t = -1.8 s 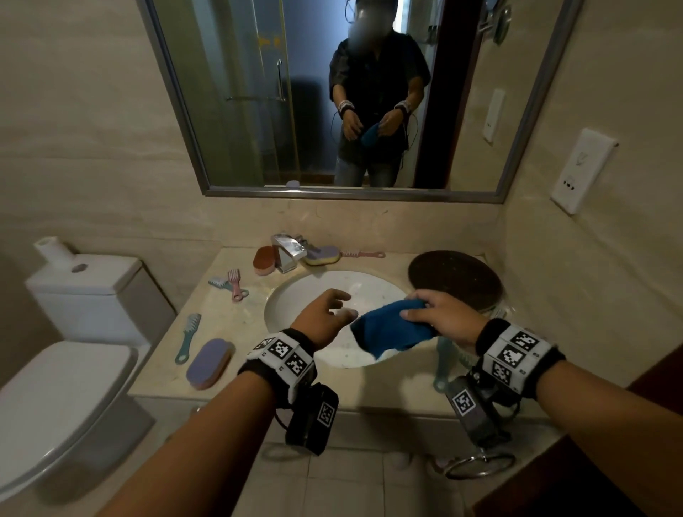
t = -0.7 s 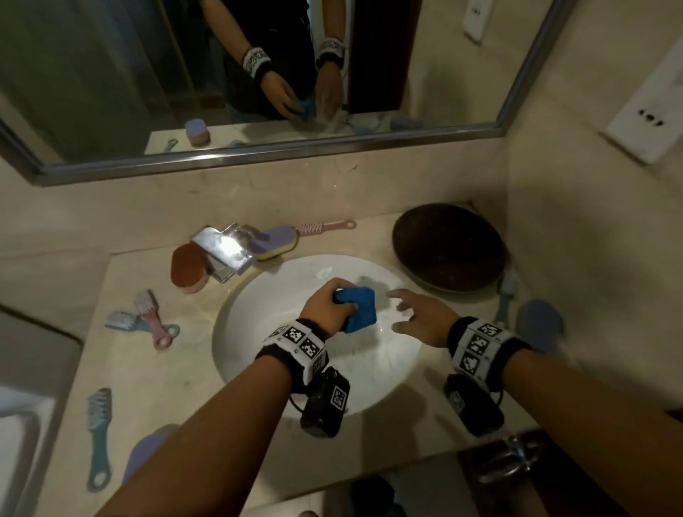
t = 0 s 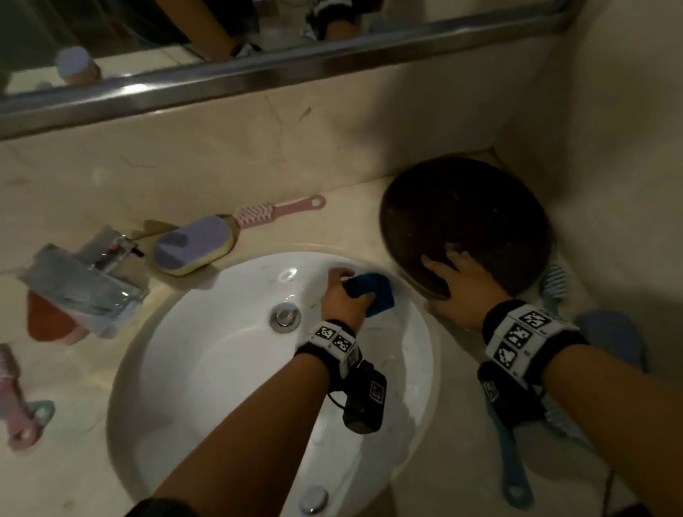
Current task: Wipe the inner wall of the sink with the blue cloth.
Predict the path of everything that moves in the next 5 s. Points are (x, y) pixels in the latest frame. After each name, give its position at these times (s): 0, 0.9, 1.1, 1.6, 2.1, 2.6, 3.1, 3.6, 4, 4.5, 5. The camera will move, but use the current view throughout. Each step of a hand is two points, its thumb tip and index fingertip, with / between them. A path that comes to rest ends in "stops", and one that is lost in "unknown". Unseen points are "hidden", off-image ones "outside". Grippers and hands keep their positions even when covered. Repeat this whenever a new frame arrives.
blue cloth: (370, 291) (392, 300) (375, 291) (393, 304) (411, 338) (351, 274) (363, 277) (286, 282) (291, 268) (320, 271) (342, 281)
left hand: (370, 294)/(353, 274) (404, 307)/(392, 284) (381, 290)/(376, 278) (396, 301)/(390, 295) (414, 333)/(409, 321) (353, 271)/(348, 266) (363, 272)/(358, 267) (299, 288)/(278, 279) (295, 268)/(284, 269) (321, 269)/(315, 268) (347, 279)/(337, 275)
right hand: (423, 300)/(423, 253) (422, 299)/(420, 252) (421, 299)/(420, 253) (421, 299)/(420, 253) (421, 300)/(420, 253) (400, 275)/(407, 235) (401, 275)/(406, 236) (349, 241)/(332, 209) (356, 256)/(336, 215) stops

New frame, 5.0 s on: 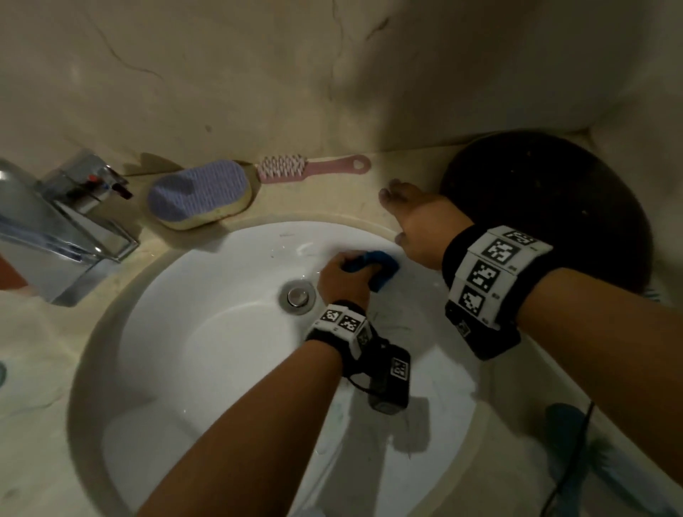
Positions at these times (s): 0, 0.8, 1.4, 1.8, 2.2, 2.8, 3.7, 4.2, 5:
blue cloth: (374, 265) (432, 314) (429, 325) (450, 374) (453, 369) (434, 420) (407, 445) (421, 435) (356, 472)
left hand: (381, 264)/(369, 257) (426, 308)/(425, 295) (432, 314)/(422, 301) (455, 396)/(452, 360) (454, 370)/(464, 350) (435, 422)/(446, 404) (411, 446)/(417, 426) (421, 439)/(430, 421) (357, 475)/(373, 458)
right hand: (397, 234)/(379, 185) (465, 296)/(471, 237) (466, 296)/(472, 237) (508, 387)/(511, 340) (483, 410)/(505, 325) (483, 415)/(500, 323) stops

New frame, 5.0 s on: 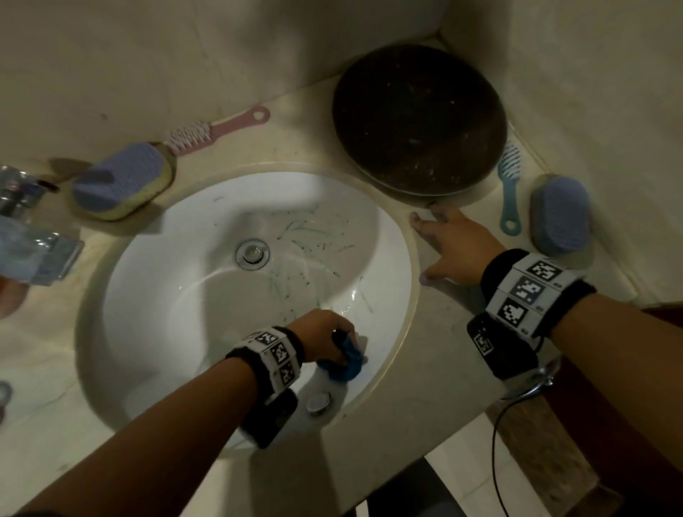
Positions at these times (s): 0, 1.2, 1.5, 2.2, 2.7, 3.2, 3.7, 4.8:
blue cloth: (344, 358) (369, 352) (369, 351) (338, 389) (391, 246) (336, 192) (289, 182) (230, 205)
left hand: (345, 359)/(354, 345) (362, 360)/(380, 349) (369, 358)/(381, 346) (333, 395)/(353, 385) (395, 251)/(392, 230) (337, 199)/(330, 185) (290, 182)/(282, 177) (231, 209)/(221, 203)
right hand: (421, 278)/(414, 209) (405, 357)/(422, 259) (403, 353)/(420, 258) (404, 354)/(421, 259) (418, 216)/(400, 163) (399, 203)/(379, 152) (395, 203)/(378, 150) (311, 170)/(277, 127)

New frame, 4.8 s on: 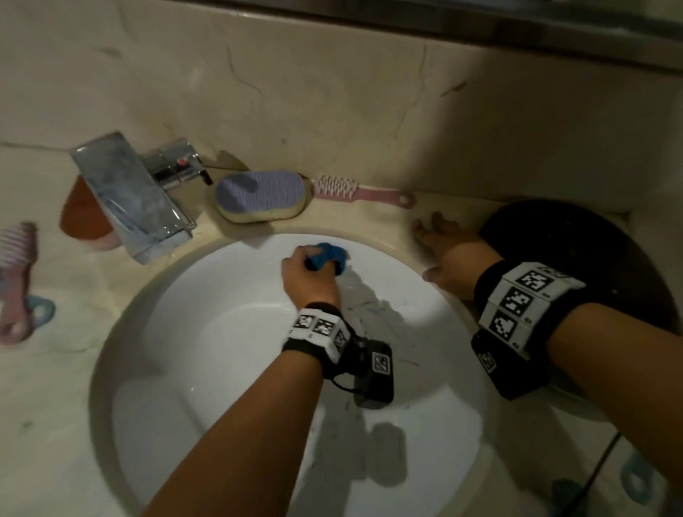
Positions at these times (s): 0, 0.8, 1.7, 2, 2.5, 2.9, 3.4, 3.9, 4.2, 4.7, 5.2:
blue cloth: (328, 258) (301, 249) (335, 258) (379, 268) (354, 275) (266, 266) (335, 270) (375, 280) (442, 334) (443, 337) (447, 369)
left hand: (327, 262)/(321, 252) (300, 249)/(289, 239) (335, 262)/(329, 254) (377, 271)/(371, 259) (352, 277)/(349, 270) (268, 265)/(260, 262) (336, 270)/(330, 263) (381, 282)/(371, 270) (444, 346)/(449, 320) (434, 341)/(443, 328) (461, 384)/(455, 351)
right hand: (422, 273)/(414, 217) (421, 272)/(416, 216) (421, 274)/(414, 217) (420, 273)/(415, 216) (420, 273)/(412, 218) (419, 273)/(412, 217) (420, 272)/(414, 216) (422, 273)/(416, 220) (462, 328)/(445, 269) stops

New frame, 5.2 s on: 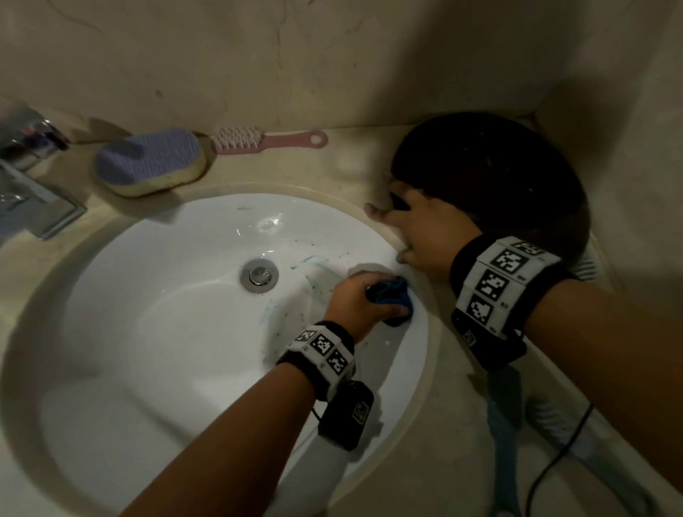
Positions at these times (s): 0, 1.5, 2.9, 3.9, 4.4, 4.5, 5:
blue cloth: (392, 298) (395, 381) (163, 366) (220, 421) (209, 406) (204, 432) (180, 455)
left hand: (406, 309)/(397, 280) (399, 396)/(404, 368) (151, 345)/(170, 319) (154, 424)/(167, 427) (156, 432)/(153, 393) (167, 429)/(175, 391) (162, 436)/(164, 411)
right hand: (397, 257)/(365, 203) (426, 310)/(420, 230) (140, 409)/(137, 319) (239, 362)/(229, 362) (237, 379)/(199, 386) (222, 406)/(180, 414) (159, 458)/(134, 424)

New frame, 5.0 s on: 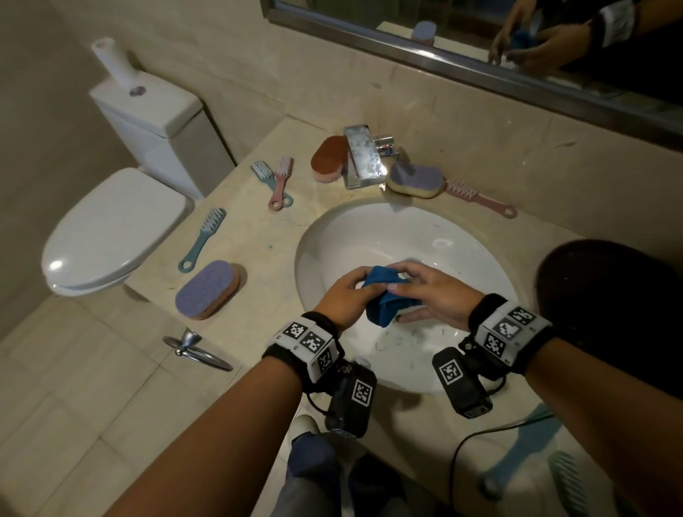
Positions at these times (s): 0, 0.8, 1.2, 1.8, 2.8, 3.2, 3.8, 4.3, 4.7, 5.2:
blue cloth: (387, 294) (357, 333) (362, 335) (374, 342) (403, 365) (392, 360) (381, 292) (384, 284) (389, 283) (394, 286)
left hand: (388, 283)/(391, 276) (328, 353)/(287, 277) (334, 358)/(288, 277) (330, 360)/(288, 279) (320, 367)/(288, 283) (315, 353)/(287, 282) (321, 364)/(289, 282) (302, 319)/(290, 251) (305, 327)/(290, 248) (304, 326)/(290, 247)
right hand: (386, 287)/(380, 272) (361, 333)/(353, 327) (366, 332)/(357, 327) (384, 353)/(378, 346) (403, 368)/(391, 359) (393, 372)/(387, 358) (385, 293)/(379, 292) (387, 282)/(383, 283) (393, 280)/(388, 277) (397, 287)/(394, 285)

